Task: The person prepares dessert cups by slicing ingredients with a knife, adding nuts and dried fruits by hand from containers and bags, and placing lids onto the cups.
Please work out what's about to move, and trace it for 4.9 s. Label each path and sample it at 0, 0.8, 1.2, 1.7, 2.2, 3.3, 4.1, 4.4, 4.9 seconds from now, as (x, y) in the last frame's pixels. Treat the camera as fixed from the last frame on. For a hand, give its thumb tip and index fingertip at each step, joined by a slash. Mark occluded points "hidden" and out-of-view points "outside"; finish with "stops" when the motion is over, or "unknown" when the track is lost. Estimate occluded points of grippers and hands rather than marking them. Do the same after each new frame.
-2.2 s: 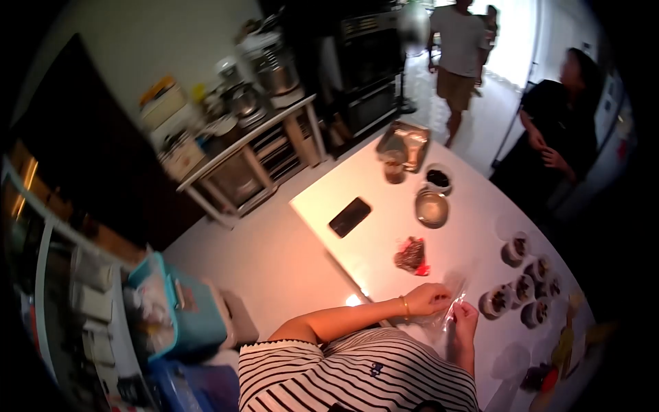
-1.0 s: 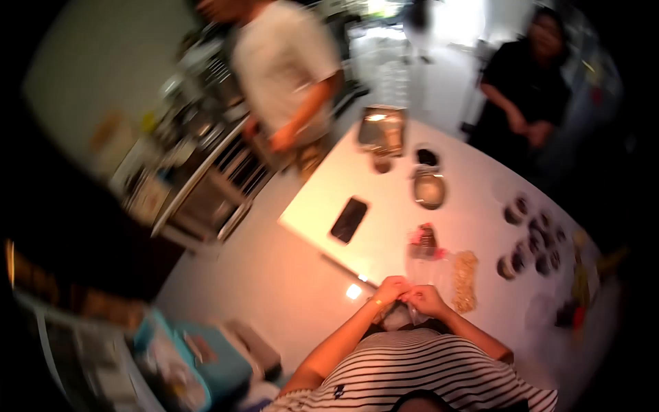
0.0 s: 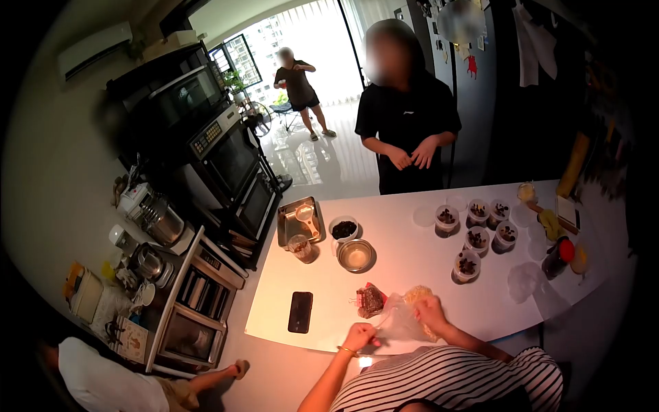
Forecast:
clear plastic bag of peanuts: (410, 314) (418, 316) (418, 315) (470, 297) (489, 288) (487, 285) stops
left hand: (375, 330)/(372, 338) (425, 320)/(425, 305) (421, 325)/(421, 315) (438, 335)/(444, 332) (488, 295)/(489, 295) (474, 272)/(473, 280) (472, 250)/(463, 254) (474, 251)/(463, 254) (467, 231)/(463, 243)
right hand: (417, 303)/(416, 310) (377, 348)/(382, 347) (390, 346)/(396, 345) (457, 309)/(461, 312) (496, 285)/(500, 287) (487, 273)/(488, 272) (489, 286)/(489, 286) (487, 288)/(487, 288) (487, 293)/(485, 291)

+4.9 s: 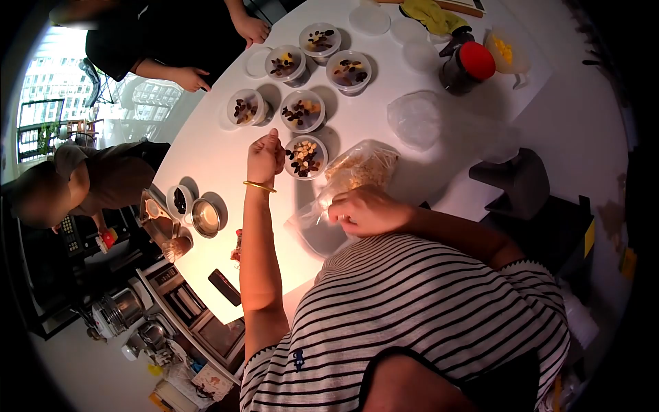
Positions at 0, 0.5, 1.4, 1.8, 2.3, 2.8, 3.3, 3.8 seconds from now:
handful of peanuts: hidden hidden (295, 117) (291, 106) (287, 108) (282, 109) (278, 111) (298, 116)
left hand: (272, 127)/(277, 149) (264, 110)/(273, 125) (280, 97)/(285, 106) (272, 88)/(284, 98) (282, 88)/(296, 100) (269, 82)/(282, 91) (260, 91)/(265, 100) (281, 93)/(287, 104)
right hand: (345, 224)/(340, 221) (329, 131)/(333, 127) (310, 111)/(311, 112) (317, 104)/(314, 101) (313, 86)/(303, 84) (338, 84)/(326, 83) (349, 137)/(347, 132) (347, 106)/(341, 111)

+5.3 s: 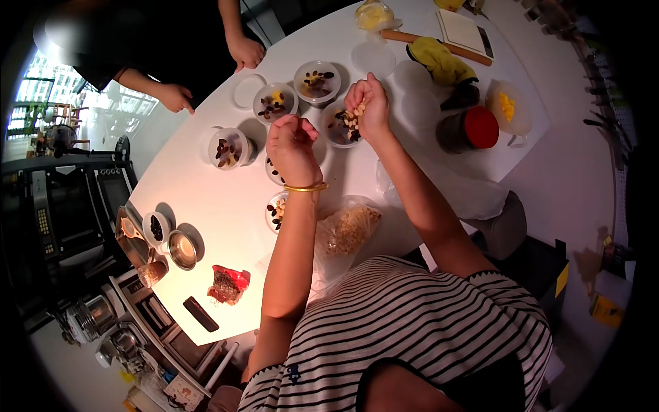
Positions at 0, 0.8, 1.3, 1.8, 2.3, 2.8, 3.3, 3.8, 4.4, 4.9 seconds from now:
left hand: (289, 119)/(293, 116) (277, 145)/(283, 142) (284, 276)/(277, 270) (291, 281)/(289, 277) (290, 271)/(289, 267) (290, 268)/(289, 265) (286, 270)/(284, 265) (277, 283)/(259, 274) (312, 273)/(313, 264) (362, 234)/(358, 225)
right hand: (372, 74)/(362, 101) (373, 69)/(375, 94) (347, 163)/(354, 166) (343, 125)/(349, 109) (342, 119)/(346, 115) (345, 111)/(339, 118) (322, 67)/(331, 81) (306, 50)/(299, 58) (304, 281)/(302, 275) (303, 319)/(296, 316)

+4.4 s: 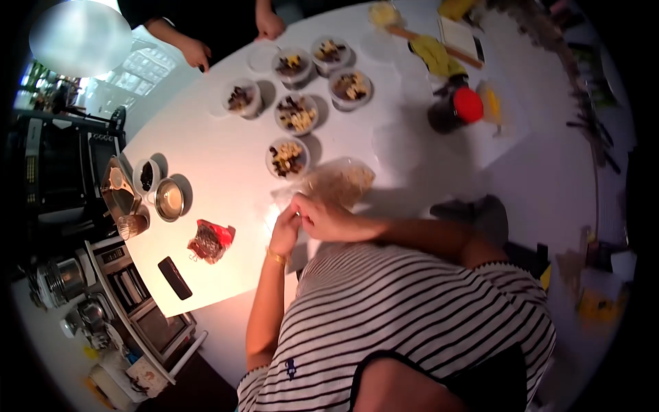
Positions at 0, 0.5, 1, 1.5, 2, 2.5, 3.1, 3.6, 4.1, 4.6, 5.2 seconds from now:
left hand: (304, 221)/(306, 212) (355, 194)/(351, 184) (338, 193)/(340, 200) (260, 200)/(255, 220) (224, 63)/(233, 79) (222, 69)/(230, 84) (205, 71)/(210, 83) (285, 34)/(287, 49) (269, 33)/(273, 42) (271, 30)/(269, 41) (319, 21)/(328, 29)
right hand: (299, 220)/(298, 211) (294, 260)/(288, 254) (293, 249)/(288, 243) (300, 198)/(300, 192) (304, 204)/(302, 198) (302, 200)/(301, 192) (302, 200)/(303, 194) (307, 198)/(305, 191) (308, 194)/(306, 186) stops

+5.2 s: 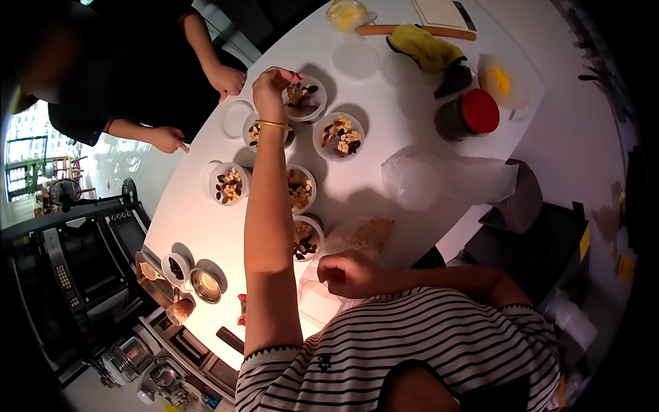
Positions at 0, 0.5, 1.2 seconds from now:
clear plastic bag of peanuts: (355, 245) (352, 263) (352, 261)
left hand: (271, 71)/(286, 77) (217, 177)/(234, 181) (348, 274)/(350, 272)
right hand: (331, 286)/(327, 279) (329, 303)/(327, 297) (330, 321)/(327, 319)

